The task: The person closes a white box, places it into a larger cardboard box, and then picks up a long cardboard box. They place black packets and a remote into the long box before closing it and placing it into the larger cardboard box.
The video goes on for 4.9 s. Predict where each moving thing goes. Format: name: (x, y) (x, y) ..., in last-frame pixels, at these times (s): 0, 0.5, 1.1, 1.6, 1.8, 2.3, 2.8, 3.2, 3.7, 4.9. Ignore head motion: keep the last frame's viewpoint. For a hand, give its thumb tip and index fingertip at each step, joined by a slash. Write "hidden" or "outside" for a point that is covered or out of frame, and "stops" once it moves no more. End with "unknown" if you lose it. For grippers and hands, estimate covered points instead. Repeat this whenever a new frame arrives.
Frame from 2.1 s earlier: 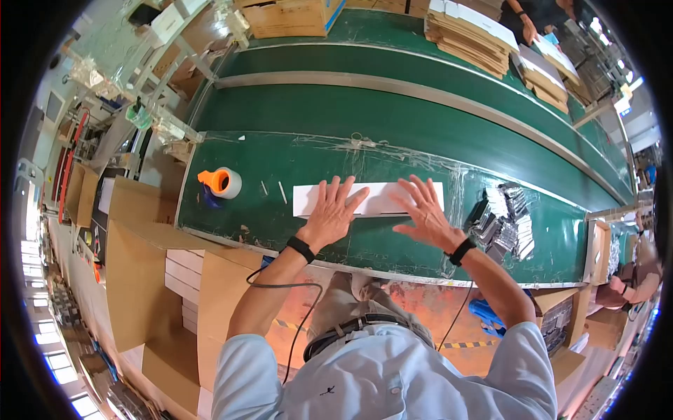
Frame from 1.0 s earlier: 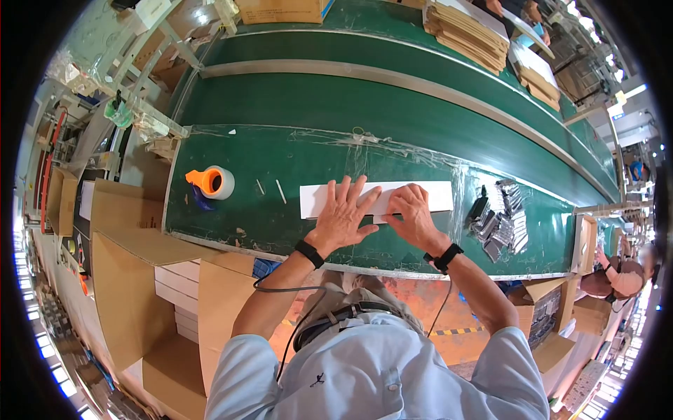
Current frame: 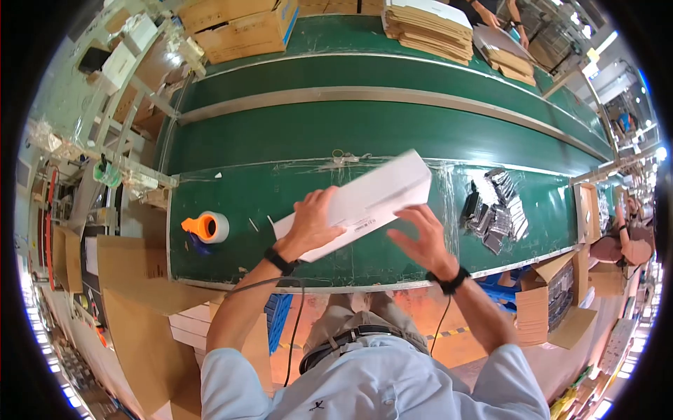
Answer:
white box with barcode label: (355, 206) (332, 225) (303, 311) (164, 412) (178, 408) (194, 378) (202, 354) (198, 353) hidden hidden
left hand: (339, 229)/(334, 188) (319, 263)/(317, 245) (323, 362)/(288, 320) (191, 413)/(176, 417) (186, 407)/(187, 408) (204, 376)/(204, 383) (205, 348)/(208, 359) (181, 351)/(183, 354) (291, 295)/(279, 277) unknown
right hand: (390, 240)/(397, 212) (361, 249)/(369, 226) (353, 316)/(331, 279) (315, 337)/(309, 327) (285, 357)/(285, 349) (287, 346)/(287, 338) (294, 357)/(295, 349) (309, 341)/(313, 331) (401, 306)/(407, 291) (441, 277)/(457, 248)

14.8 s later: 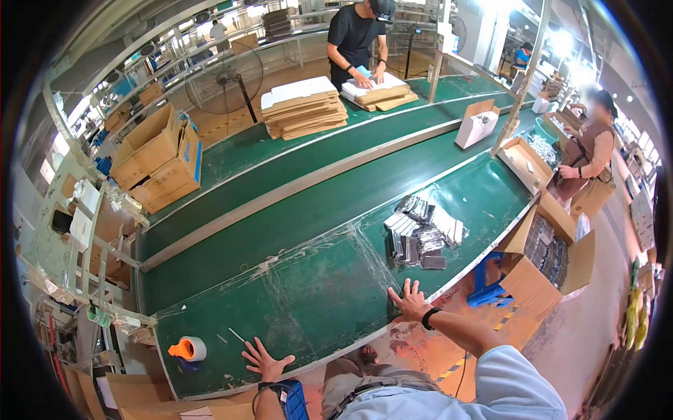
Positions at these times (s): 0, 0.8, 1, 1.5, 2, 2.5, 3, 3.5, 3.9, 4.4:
long white cardboard box with brown-lined lid: (477, 125) (477, 125) (477, 125) (477, 125) (477, 125) (477, 125) (477, 125) (477, 125) (442, 71) (433, 101)

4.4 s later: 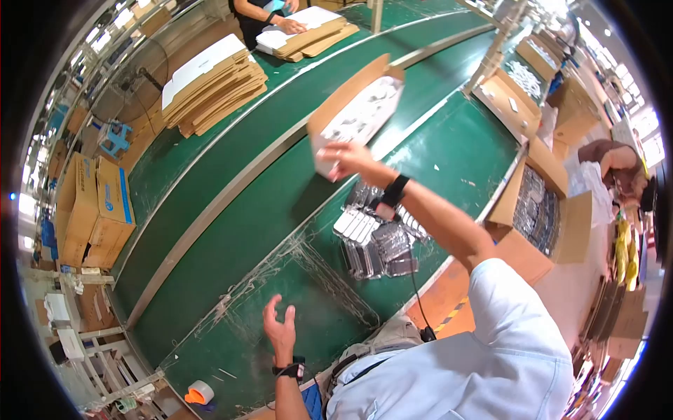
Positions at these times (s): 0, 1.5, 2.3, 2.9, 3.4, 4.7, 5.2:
long white cardboard box with brown-lined lid: (357, 115) (253, 342) (258, 335) (264, 362) (264, 362) (240, 363) (247, 354)
bunch of black packets: hidden (349, 259) (338, 282) (308, 352) (307, 352) (242, 353) (251, 357)
left hand: (291, 310)/(277, 297) (257, 383)/(235, 368) (269, 392)/(253, 380) (312, 352)/(307, 345) (303, 362)/(297, 359) (240, 391)/(220, 384) (229, 404)/(210, 401)
right hand: (322, 155)/(325, 153) (343, 274)/(348, 263) (337, 295)/(346, 287) (313, 372)/(312, 357) (314, 368)/(310, 361) (252, 354)/(236, 338) (255, 350)/(243, 340)

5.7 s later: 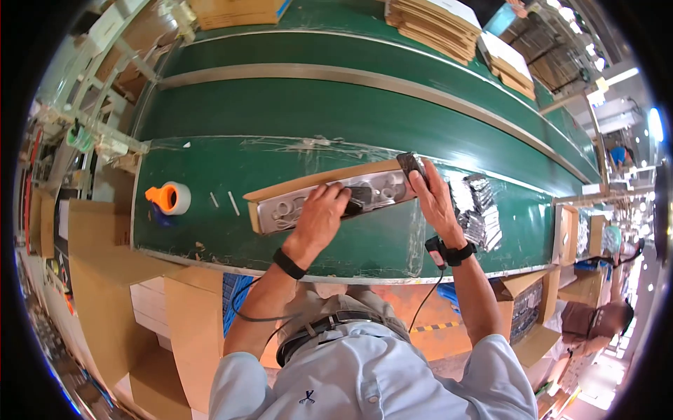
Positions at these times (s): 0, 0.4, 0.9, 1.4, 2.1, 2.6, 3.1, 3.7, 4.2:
long white cardboard box with brown-lined lid: (334, 198) (339, 197) (330, 199) (330, 198) (320, 202) (342, 199) stops
black remote in wrapper: (411, 168) (418, 196) (396, 177) (396, 192) (292, 219) (292, 219) hidden hidden hidden
left hand: (338, 202)/(346, 190) (342, 203)/(349, 190) outside outside (234, 238)/(233, 228) (265, 222)/(251, 197) (265, 224)/(265, 206) (285, 233)/(280, 206) (287, 228)/(288, 201)
right hand: (412, 175)/(412, 171) (418, 200)/(420, 194) (406, 186)/(407, 178) (398, 198)/(399, 192) (360, 195)/(351, 188) (420, 188)/(421, 167) (414, 195)/(411, 178) (404, 211)/(397, 190) (400, 203)/(387, 187)

